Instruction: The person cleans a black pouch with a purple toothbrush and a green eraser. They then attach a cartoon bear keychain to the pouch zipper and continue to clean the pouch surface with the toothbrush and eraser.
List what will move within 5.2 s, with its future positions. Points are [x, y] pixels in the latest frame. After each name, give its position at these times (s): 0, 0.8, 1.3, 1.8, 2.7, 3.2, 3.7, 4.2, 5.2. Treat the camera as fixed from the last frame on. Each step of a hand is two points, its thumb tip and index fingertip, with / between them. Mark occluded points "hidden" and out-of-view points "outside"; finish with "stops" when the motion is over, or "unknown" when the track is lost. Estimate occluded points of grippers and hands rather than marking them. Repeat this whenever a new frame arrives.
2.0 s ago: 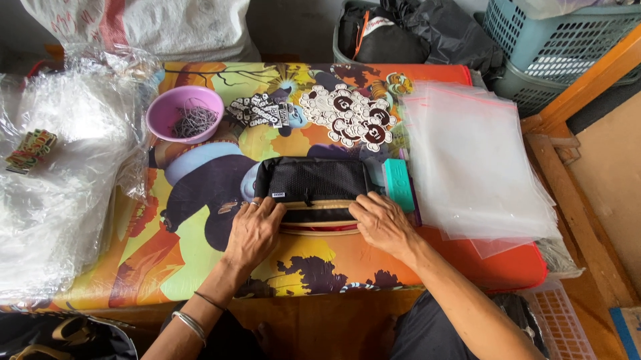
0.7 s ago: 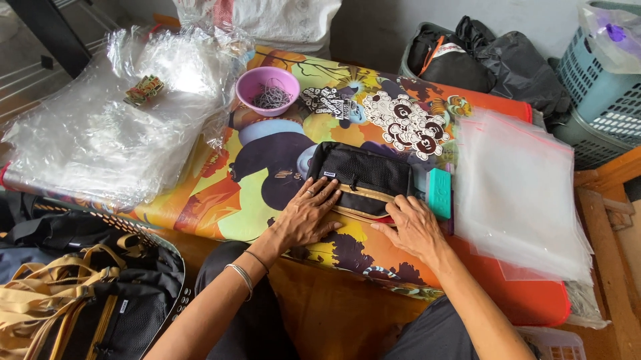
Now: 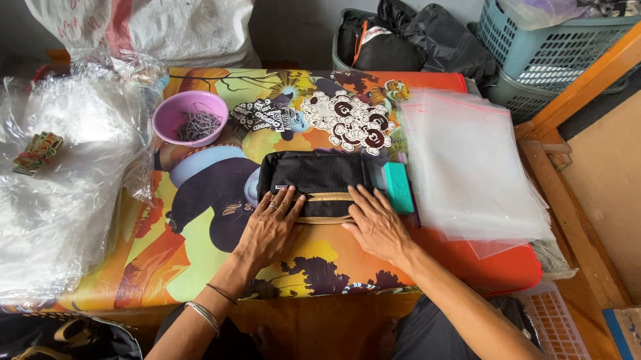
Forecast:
cartoon skull-and-crossbones tag: hidden hidden hidden hidden hidden hidden hidden [377, 130] [302, 166]
black-and-white tag string: hidden hidden hidden hidden [261, 114] [318, 189] [334, 194] [334, 194] [314, 187]
left hand: [299, 229]/[304, 196] [294, 232]/[297, 196] [264, 193]/[268, 175] [202, 114]/[193, 108] [238, 111]/[240, 107] [292, 186]/[296, 183] [358, 144]/[360, 131] [359, 140]/[362, 118] [290, 159]/[286, 156]
right hand: [344, 224]/[353, 213] [315, 162]/[316, 160] [206, 108]/[207, 108] [211, 104]/[203, 102] [264, 114]/[265, 115] [352, 180]/[352, 182] [365, 145]/[384, 126] [379, 133]/[393, 121] [332, 183]/[333, 174]

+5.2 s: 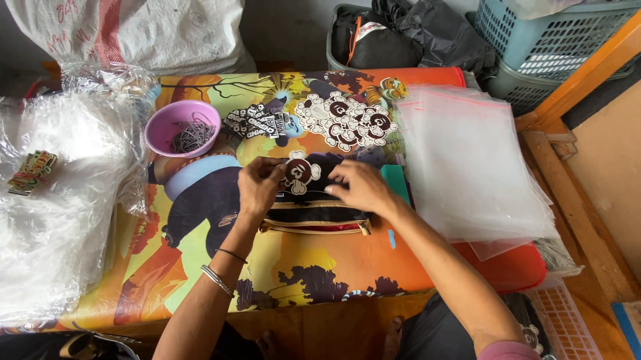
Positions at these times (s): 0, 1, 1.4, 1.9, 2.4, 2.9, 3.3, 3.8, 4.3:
cartoon skull-and-crossbones tag: [297, 173] [306, 185] stops
black-and-white tag string: [312, 192] [338, 200] [333, 212] [322, 229] [320, 231] [328, 230] [329, 225] [325, 236] [319, 225]
left hand: [285, 167]/[281, 163] [335, 208]/[332, 193] [318, 213]/[323, 210] [313, 217]/[318, 218] [307, 217]/[309, 215] [306, 228]/[315, 226] [307, 228]/[313, 226] [323, 237]/[319, 215] [321, 227]/[317, 209]
right hand: [329, 189]/[330, 180] [350, 202]/[353, 200] [349, 222]/[347, 221] [329, 230]/[330, 235] [332, 236]/[333, 237] [347, 228]/[346, 226] [348, 224]/[348, 222] [327, 247]/[323, 223] [342, 221]/[342, 226]

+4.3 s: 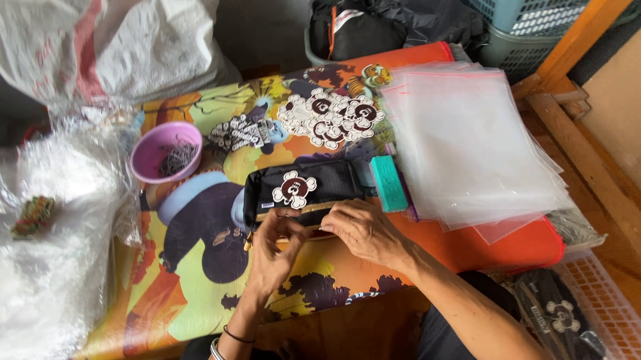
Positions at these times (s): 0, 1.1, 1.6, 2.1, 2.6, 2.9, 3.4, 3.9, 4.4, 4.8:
cartoon skull-and-crossbones tag: [294, 190] [318, 215] [317, 232] [316, 236] [317, 233] [315, 233] [320, 235] [319, 245] [316, 234] [310, 235]
black-and-white tag string: [312, 229] [326, 209] [315, 228] [313, 227] [312, 227] [310, 227] [310, 236] [316, 240] [310, 233] [307, 232]
left hand: [307, 233]/[300, 215] [313, 230]/[315, 208] [316, 237]/[310, 250] [319, 244]/[313, 222] [320, 246]/[314, 228] [317, 245]/[311, 226] [292, 239]/[319, 235] [313, 241]/[316, 240] [303, 236]/[305, 234] [290, 230]/[293, 231]
right hand: [327, 224]/[329, 229] [334, 209]/[329, 209] [320, 230]/[320, 227] [319, 229]/[319, 227] [318, 230]/[318, 230] [316, 231]/[310, 223] [317, 242]/[315, 235] [317, 244]/[320, 235] [315, 237]/[314, 237] [319, 233]/[317, 232]

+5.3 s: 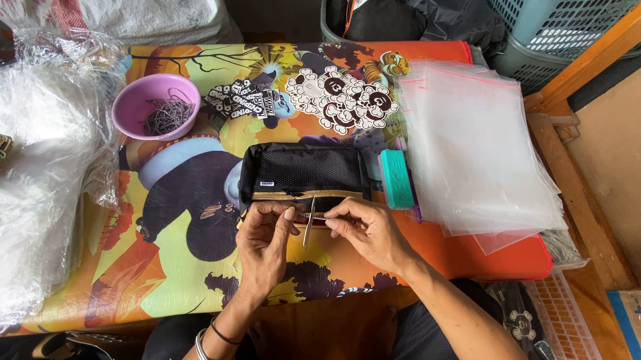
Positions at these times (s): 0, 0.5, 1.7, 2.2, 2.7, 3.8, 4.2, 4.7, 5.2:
cartoon skull-and-crossbones tag: [309, 221] [311, 230] [312, 224] [314, 228] [321, 234] [323, 228] [330, 241] [332, 249] [320, 232]
black-and-white tag string: [314, 218] [315, 228] [318, 221] [318, 222] [311, 224] [302, 230] [322, 240] [331, 242] [331, 231]
left hand: [289, 211]/[291, 214] [297, 215]/[292, 208] [296, 217]/[301, 210] [281, 218]/[284, 199] [298, 223]/[295, 209] [307, 230]/[307, 218] [329, 245]/[327, 224] [329, 245]/[325, 223] [318, 237]/[313, 224]
right hand: [331, 221]/[326, 221] [331, 229]/[329, 226] [334, 226]/[331, 222] [334, 223]/[333, 219] [328, 229]/[323, 228] [332, 231]/[325, 227] [338, 230]/[340, 223] [338, 231]/[341, 224] [325, 244]/[331, 220]

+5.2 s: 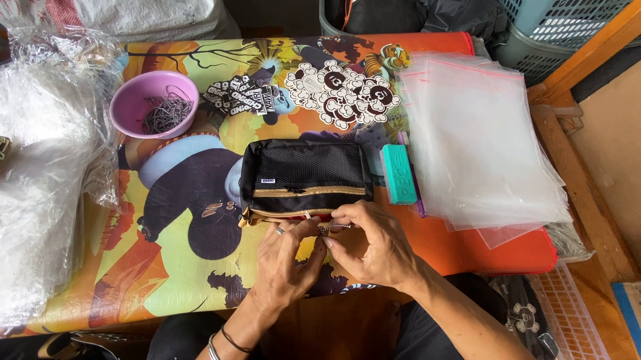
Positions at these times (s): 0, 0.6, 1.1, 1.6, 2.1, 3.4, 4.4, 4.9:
cartoon skull-and-crossbones tag: [322, 230] [324, 212] [323, 221] [344, 267] [342, 259] [314, 183] [317, 188] [303, 187]
black-and-white tag string: [334, 228] [323, 225] [328, 233] [345, 235] [350, 218] [346, 181] [349, 179] [330, 220]
left hand: [320, 235]/[315, 222] [317, 234]/[305, 218] [326, 239]/[315, 226] [340, 262]/[333, 235] [337, 245]/[341, 235] [314, 205]/[306, 179] [315, 211]/[301, 169] [322, 204]/[333, 196]
right hand: [328, 242]/[333, 217] [338, 233]/[335, 204] [330, 234]/[330, 231] [355, 223]/[348, 225] [368, 195]/[362, 198] [361, 183]/[359, 182] [362, 180]/[362, 179] [346, 211]/[339, 170]

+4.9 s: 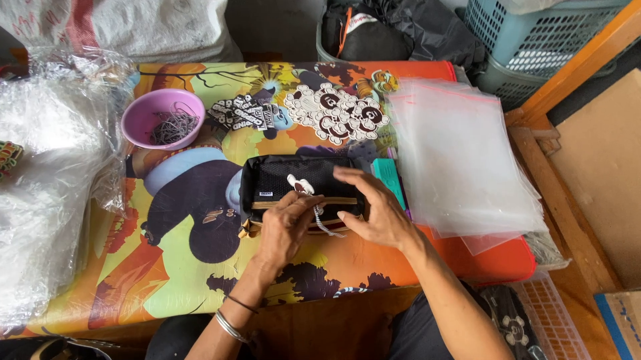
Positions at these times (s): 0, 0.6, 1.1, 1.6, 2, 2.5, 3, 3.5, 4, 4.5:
cartoon skull-and-crossbones tag: [301, 187] [328, 202] [335, 182] [334, 201] [336, 195] [329, 183] [329, 183] [329, 183] [329, 183] [333, 179]
black-and-white tag string: [324, 224] [313, 241] [310, 202] [309, 205] [310, 200] [300, 207] [304, 200] [306, 204] [311, 205] [311, 202]
left hand: [317, 210]/[328, 202] [318, 222]/[328, 225] [298, 214]/[302, 209] [300, 214]/[303, 213] [290, 204]/[295, 198] [293, 210]/[299, 204] [289, 217]/[289, 206] [297, 212]/[299, 208] [304, 214]/[308, 205] [296, 208]/[296, 209]
right hand: [340, 215]/[334, 177] [335, 207]/[335, 211] [342, 197]/[328, 188] [326, 219]/[326, 199] [333, 217]/[327, 192] [305, 209]/[303, 210] [317, 199]/[318, 200] [316, 202]/[315, 204] [315, 204]/[316, 206] [329, 205]/[328, 200]

